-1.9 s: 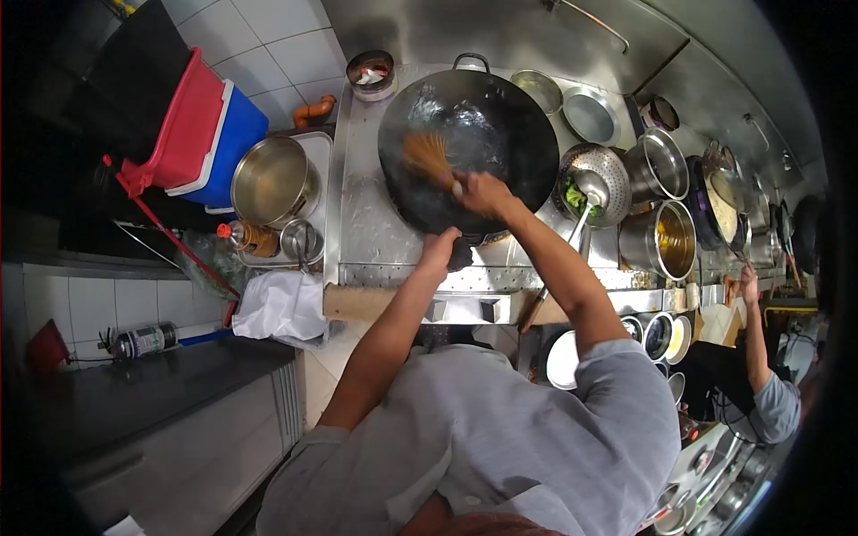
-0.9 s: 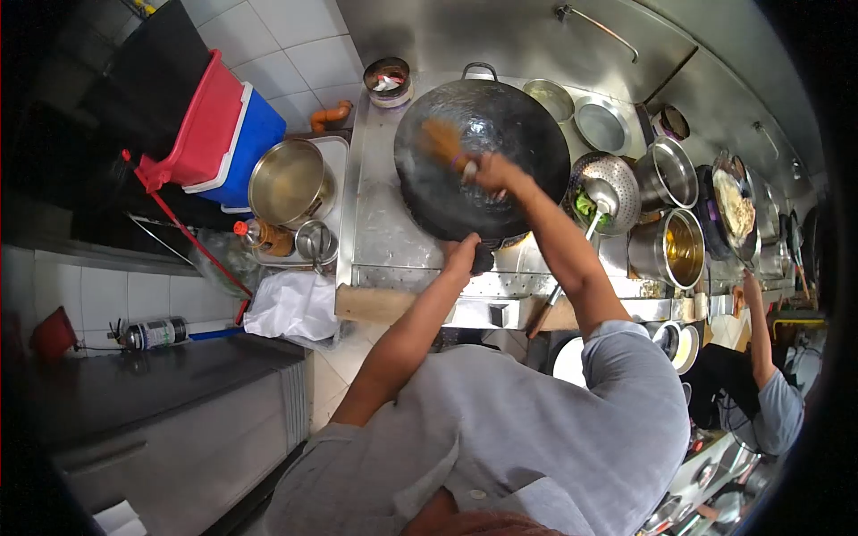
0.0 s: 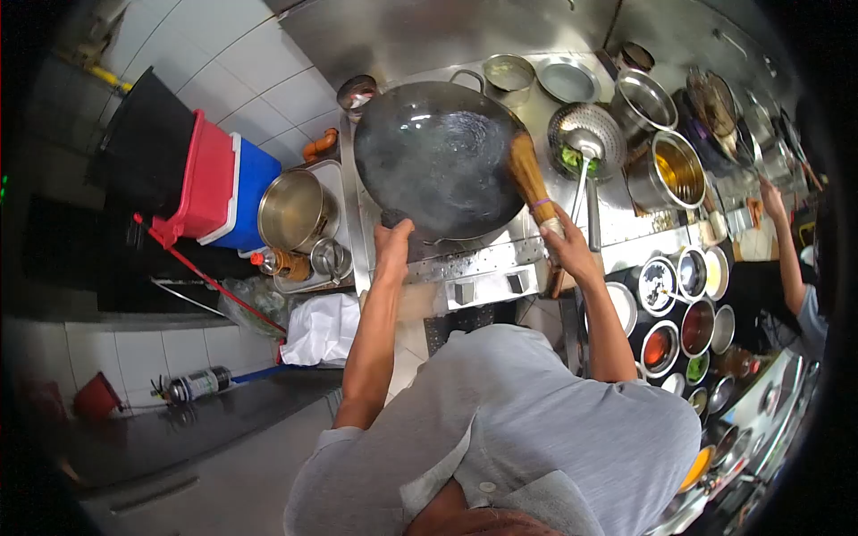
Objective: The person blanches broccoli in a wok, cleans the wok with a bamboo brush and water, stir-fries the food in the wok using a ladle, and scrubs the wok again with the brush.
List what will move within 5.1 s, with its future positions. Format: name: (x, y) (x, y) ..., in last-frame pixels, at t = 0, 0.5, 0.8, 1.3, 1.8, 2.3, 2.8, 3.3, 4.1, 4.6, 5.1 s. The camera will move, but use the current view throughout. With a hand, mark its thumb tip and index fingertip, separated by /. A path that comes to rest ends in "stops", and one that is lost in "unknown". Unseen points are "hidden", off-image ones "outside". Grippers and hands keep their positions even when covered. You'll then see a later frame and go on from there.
large black wok: (444, 159) (483, 133) (488, 137) (452, 165) (462, 142) stops
bamboo wok brush: (534, 185) (505, 138) (464, 193) (543, 227) (544, 240) stops
long steel ladle: (579, 194) (579, 194) (579, 194) (579, 194) (576, 205) (639, 207) (677, 228) (679, 229) (511, 200) (626, 274) (711, 397)
dark pot-holder cloth: (394, 218) (436, 200) (433, 218) (416, 248) (469, 227) (465, 231) (444, 245) (406, 300) stops
left hand: (412, 222)/(412, 221) (452, 206)/(418, 185) (449, 221)/(418, 200) (416, 225)/(415, 227) (458, 204)/(444, 210) (462, 204)/(448, 214) (434, 218)/(442, 223) (412, 287)/(393, 282) (388, 299)/(378, 293) (399, 312)/(387, 301) (475, 345)/(471, 331)
right hand: (542, 226)/(553, 200) (502, 185)/(522, 157) (490, 254)/(489, 205) (545, 253)/(568, 231) (557, 265)/(566, 266) (597, 266)/(599, 264) (658, 266)/(663, 250) (656, 290)/(665, 269) (520, 294)/(532, 257) (586, 373)/(609, 339) (682, 424)/(693, 410)

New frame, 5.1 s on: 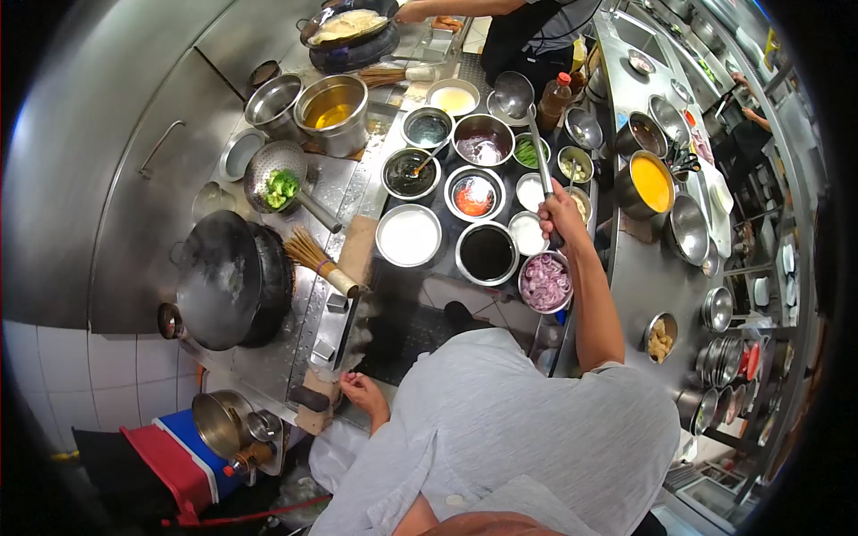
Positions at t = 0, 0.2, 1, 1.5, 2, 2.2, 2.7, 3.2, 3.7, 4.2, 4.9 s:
long steel ladle: (538, 151) (543, 144) (550, 143) (538, 137) (316, 226) (265, 288) (276, 297) (392, 293) (221, 380) (223, 431) (200, 380)
left hand: (358, 372)/(346, 368) (371, 368)/(364, 364) (405, 403)/(405, 406) (401, 400)/(399, 402) (392, 421)/(395, 425) (379, 428)/(383, 431) (334, 394)/(337, 398) (394, 271)/(399, 277) (342, 372)/(350, 378) (413, 460)/(418, 460) (344, 445)/(352, 447)
right hand: (546, 202)/(541, 180) (549, 187)/(551, 166) (569, 165)/(577, 172) (565, 165)/(573, 172) (403, 252)/(388, 259) (298, 291)/(277, 296) (316, 316)/(288, 287) (435, 368)/(435, 320) (270, 397)/(250, 375) (238, 433)/(234, 431) (218, 384)/(211, 381)

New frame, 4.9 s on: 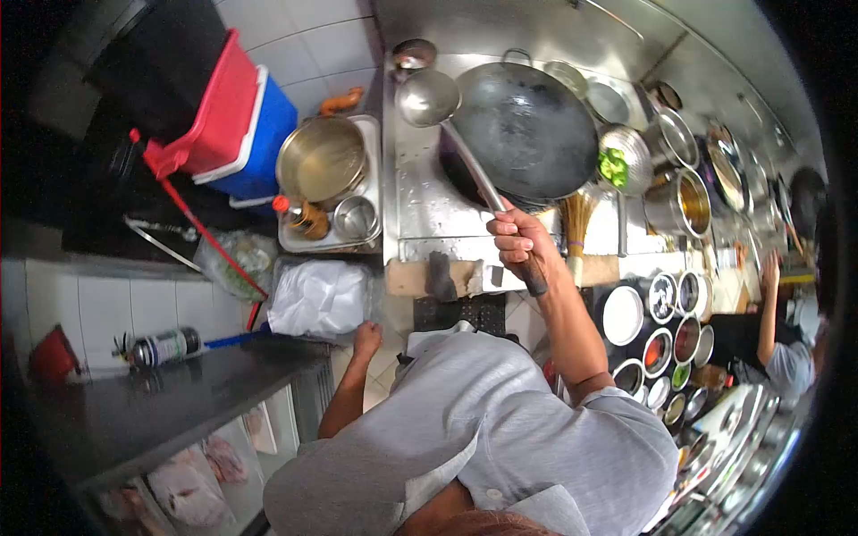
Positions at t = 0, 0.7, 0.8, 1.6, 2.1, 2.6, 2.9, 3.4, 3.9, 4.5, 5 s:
long steel ladle: (472, 165) (637, 348) (631, 365) (625, 378) (624, 380) (624, 384) stops
left hand: (380, 321)/(380, 328) (591, 312)/(584, 315) (603, 318)/(596, 320) (603, 322)/(602, 320) stops
right hand: (502, 209)/(491, 191) (598, 394)/(622, 376) (592, 405)/(618, 390) (588, 425)/(614, 404) stops

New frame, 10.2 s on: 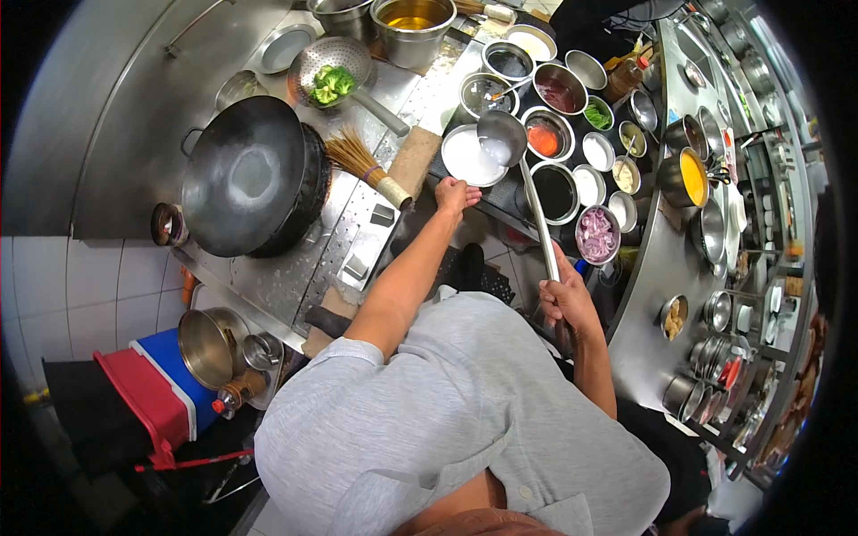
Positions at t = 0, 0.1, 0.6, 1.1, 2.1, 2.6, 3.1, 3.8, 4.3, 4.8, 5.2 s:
long steel ladle: (535, 210) (535, 210) (530, 215) (522, 219) (529, 219) (531, 217) (524, 217) (453, 195) (284, 169) (278, 163) (274, 171)
perforated steel strainer: (330, 74) (330, 74) (330, 74) (330, 74) (330, 74) (330, 74) (330, 74) (330, 74) (326, 73) (321, 73) (307, 74)
right hand: (545, 286)/(549, 239) (543, 286)/(550, 239) (541, 283)/(543, 241) (531, 285)/(536, 242) (545, 281)/(543, 242) (539, 286)/(544, 240) (533, 283)/(537, 240) (501, 274)/(490, 230) (325, 181)/(309, 166) (316, 173)/(299, 159) (307, 176)/(291, 165)

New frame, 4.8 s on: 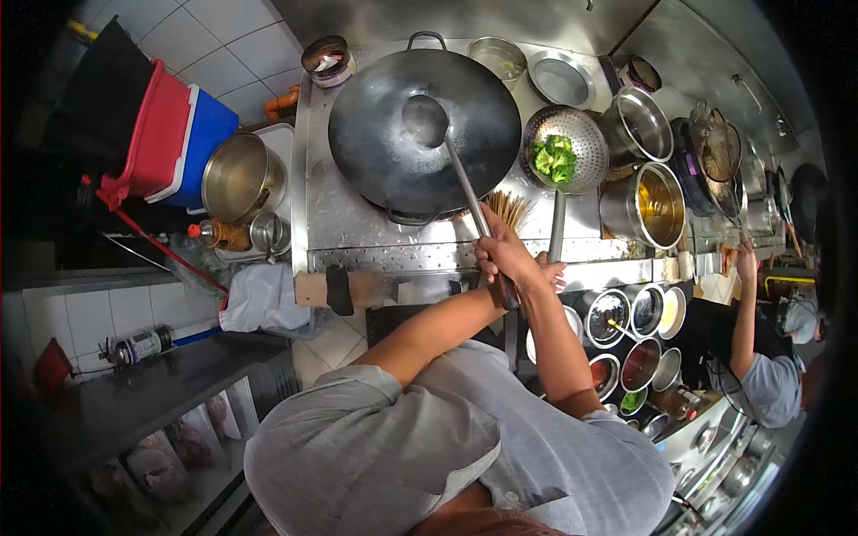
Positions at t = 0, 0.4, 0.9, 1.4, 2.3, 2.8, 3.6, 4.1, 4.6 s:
long steel ladle: (465, 185) (456, 187) (465, 181) (461, 180) (435, 202) (533, 292) (562, 531) outside (604, 461)
perforated steel strainer: (564, 150) (564, 152) (578, 182) (563, 185) (537, 134) (561, 174) (570, 149) stops
green broccoli florets: (554, 159) (552, 161) (566, 185) (559, 190) (436, 131) stops
small steel bowl: (501, 535) (501, 535) (501, 535) (501, 535) (501, 535) (501, 535) (501, 535) (507, 529) (516, 343)
golden fried food pieces: outside outside outside outside outside outside outside (504, 527) (508, 327)
left hand: (562, 263)/(550, 255) (546, 232)/(540, 237) (523, 266)/(517, 270) (492, 281)/(488, 282) (464, 275)/(465, 276) (518, 268)/(513, 272) (513, 508)/(514, 502) (510, 515)/(511, 512) (476, 312)/(470, 310)
right hand: (477, 240)/(479, 201) (472, 235)/(470, 199) (470, 231)/(476, 195) (464, 231)/(471, 187) (440, 283)/(460, 225) (485, 396)/(513, 351) outside/(522, 531) outside (506, 521)/(535, 495)

